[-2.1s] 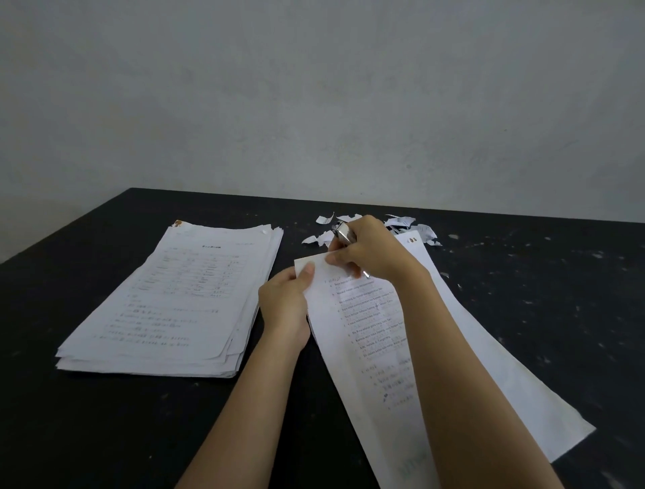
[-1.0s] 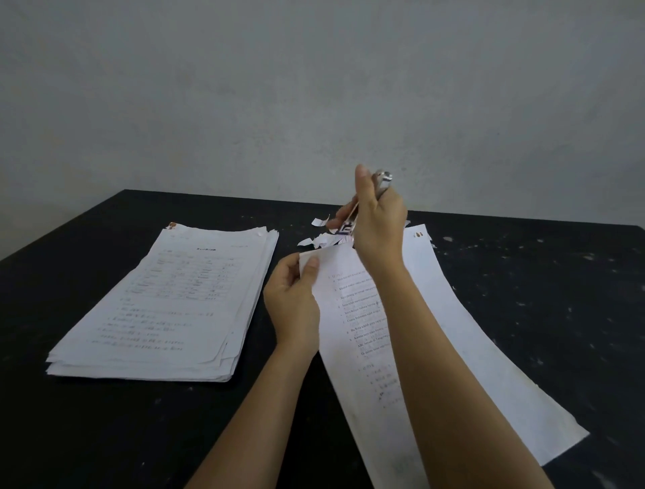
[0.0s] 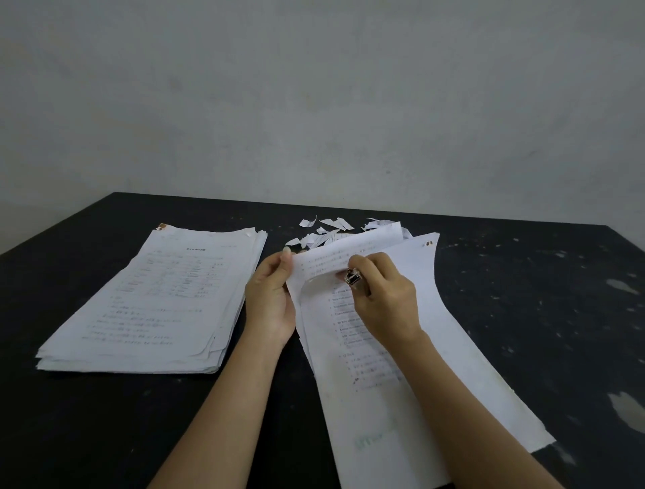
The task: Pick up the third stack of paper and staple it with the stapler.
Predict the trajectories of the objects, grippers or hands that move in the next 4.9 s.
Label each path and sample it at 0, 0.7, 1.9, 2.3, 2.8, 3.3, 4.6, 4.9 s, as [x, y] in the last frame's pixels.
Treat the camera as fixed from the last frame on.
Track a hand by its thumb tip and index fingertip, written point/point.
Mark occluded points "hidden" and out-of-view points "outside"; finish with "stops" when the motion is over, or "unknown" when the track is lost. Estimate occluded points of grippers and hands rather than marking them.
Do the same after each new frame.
stack of printed sheets with a green mark: [393, 353] [393, 342] [404, 335] [402, 335] [403, 331] [405, 329] [398, 332] [400, 339]
silver and purple stapler: [355, 279] [338, 253] [324, 292] [323, 289] [324, 279] [326, 283] [327, 279] [313, 284]
left hand: [291, 249]/[300, 252] [313, 260]/[322, 248] [303, 256]/[312, 255] [303, 257]/[314, 260] [305, 259]/[316, 262] [321, 258]/[320, 268] [308, 253]/[304, 265] [306, 255]/[298, 276]
right hand: [355, 280]/[351, 266] [330, 257]/[329, 243] [318, 278]/[316, 301] [318, 279]/[314, 302] [319, 279]/[318, 288] [314, 286]/[330, 291] [313, 281]/[320, 274] [304, 288]/[321, 303]

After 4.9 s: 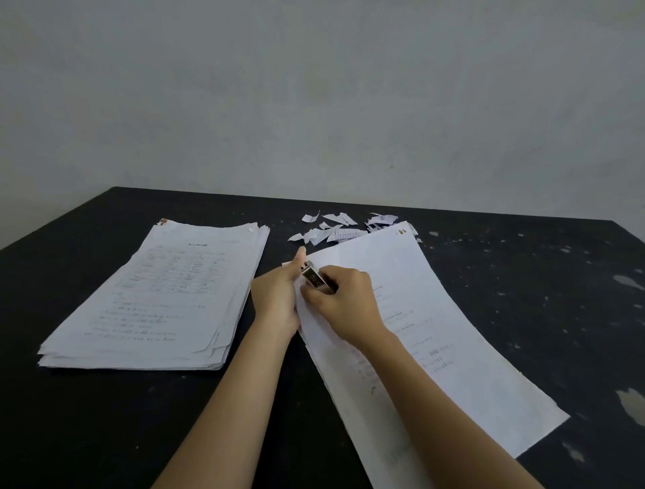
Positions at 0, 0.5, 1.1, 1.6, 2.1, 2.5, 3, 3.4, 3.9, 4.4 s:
stack of printed sheets with a green mark: [405, 335] [404, 341] [415, 339] [378, 343] [415, 330] [407, 330] [404, 329] [400, 330] [400, 331] [417, 331]
silver and purple stapler: [317, 279] [311, 280] [338, 242] [345, 231] [321, 228] [323, 221] [331, 227] [336, 225] [339, 225] [335, 229]
left hand: [310, 250]/[302, 271] [298, 256]/[298, 274] [292, 264]/[295, 282] [291, 277]/[298, 272] [307, 257]/[305, 251] [310, 252]/[313, 251] [351, 251]/[342, 260] [358, 255]/[341, 247] [347, 247]/[341, 255] [296, 254]/[309, 252]
right hand: [308, 284]/[326, 299] [305, 283]/[323, 300] [330, 254]/[341, 262] [347, 214]/[340, 229] [323, 201]/[313, 229] [307, 217]/[321, 250] [308, 234]/[331, 248] [316, 239]/[334, 247] [319, 234]/[334, 247] [336, 206]/[328, 220]

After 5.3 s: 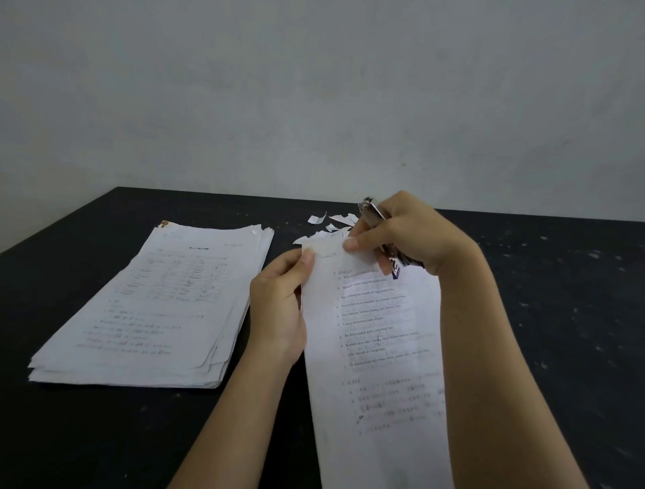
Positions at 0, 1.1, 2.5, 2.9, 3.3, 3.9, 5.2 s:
stack of printed sheets with a green mark: [403, 353] [412, 366] [435, 365] [389, 386] [401, 380] [401, 384] [337, 302]
silver and purple stapler: [385, 237] [386, 279] [382, 407] [382, 328] [404, 297] [405, 299] [476, 350]
left hand: [315, 251]/[325, 251] [330, 287]/[338, 294] [339, 351]/[351, 327] [321, 319]/[322, 281] [328, 288]/[350, 297] [330, 289]/[351, 298] [266, 251]/[276, 258]
right hand: [345, 247]/[356, 250] [370, 282]/[382, 303] [364, 381]/[367, 353] [361, 318]/[355, 309] [361, 286]/[357, 303] [362, 286]/[365, 308] [424, 323]/[447, 332]

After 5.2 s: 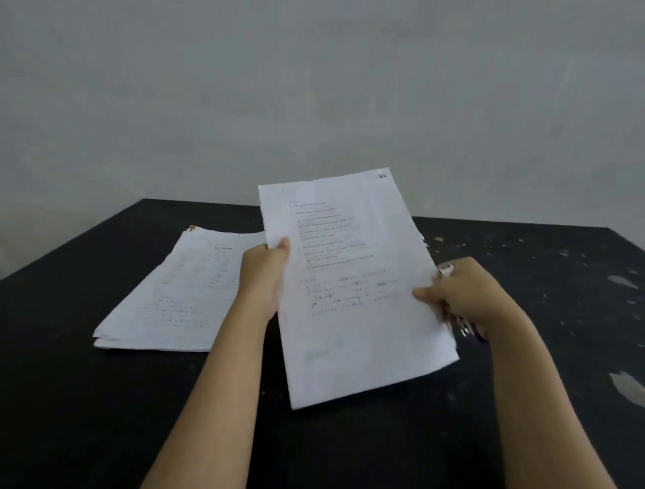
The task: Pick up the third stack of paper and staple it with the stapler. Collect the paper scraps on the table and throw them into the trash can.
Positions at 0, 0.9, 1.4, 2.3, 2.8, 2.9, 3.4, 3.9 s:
stack of printed sheets with a green mark: [349, 280] [212, 282] [201, 281] stops
silver and purple stapler: [459, 313] hidden hidden [444, 296] stops
left hand: [290, 241]/[298, 247] [173, 280]/[166, 269] [322, 268]/[320, 263] [301, 272]/[298, 271] [298, 265]/[298, 268] [299, 265]/[300, 267] [299, 263]/[299, 261] [318, 250]/[326, 245]
right hand: [419, 296]/[436, 301] [256, 298]/[261, 296] [385, 272]/[386, 277] [361, 259]/[361, 262] [346, 258]/[350, 259] [347, 259]/[351, 256] [347, 256]/[352, 255] [326, 236]/[323, 245]

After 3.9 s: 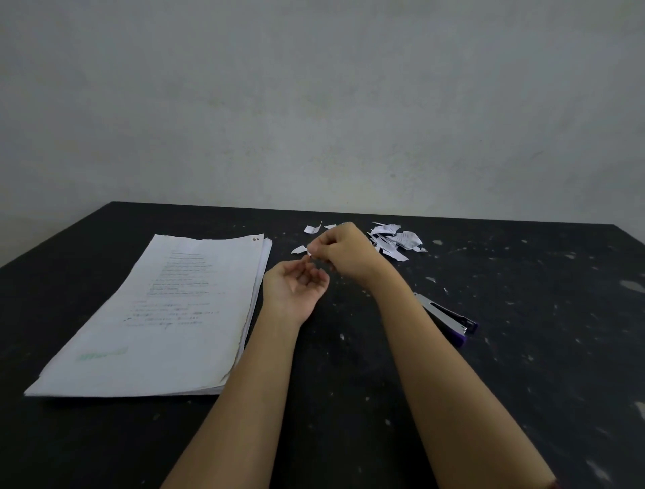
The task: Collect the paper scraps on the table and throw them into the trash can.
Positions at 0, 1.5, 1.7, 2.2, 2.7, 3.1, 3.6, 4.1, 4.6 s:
pile of torn paper scraps: [381, 241] [348, 244] [339, 253] stops
left hand: [306, 263]/[314, 257] [292, 236]/[309, 241] [305, 238]/[320, 242] [298, 237]/[319, 240] [287, 245]/[314, 250] [287, 243]/[317, 248] [267, 264]/[310, 251] outside outside
right hand: [314, 248]/[311, 258] [348, 237]/[362, 237] [338, 242]/[336, 247] [379, 240]/[381, 245] [383, 241]/[373, 235] [372, 254]/[367, 257] [322, 253]/[308, 254] outside outside

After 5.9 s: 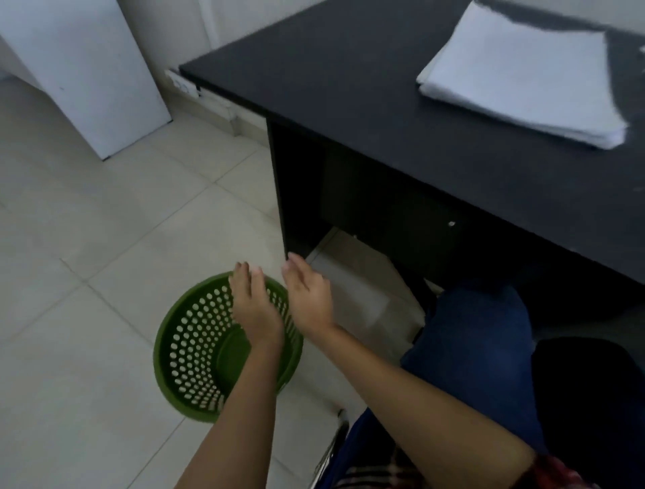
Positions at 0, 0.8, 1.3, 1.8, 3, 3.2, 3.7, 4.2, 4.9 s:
left hand: [251, 273]/[244, 265] outside outside outside outside outside outside outside outside
right hand: [286, 263]/[285, 263] outside outside outside outside outside outside outside outside

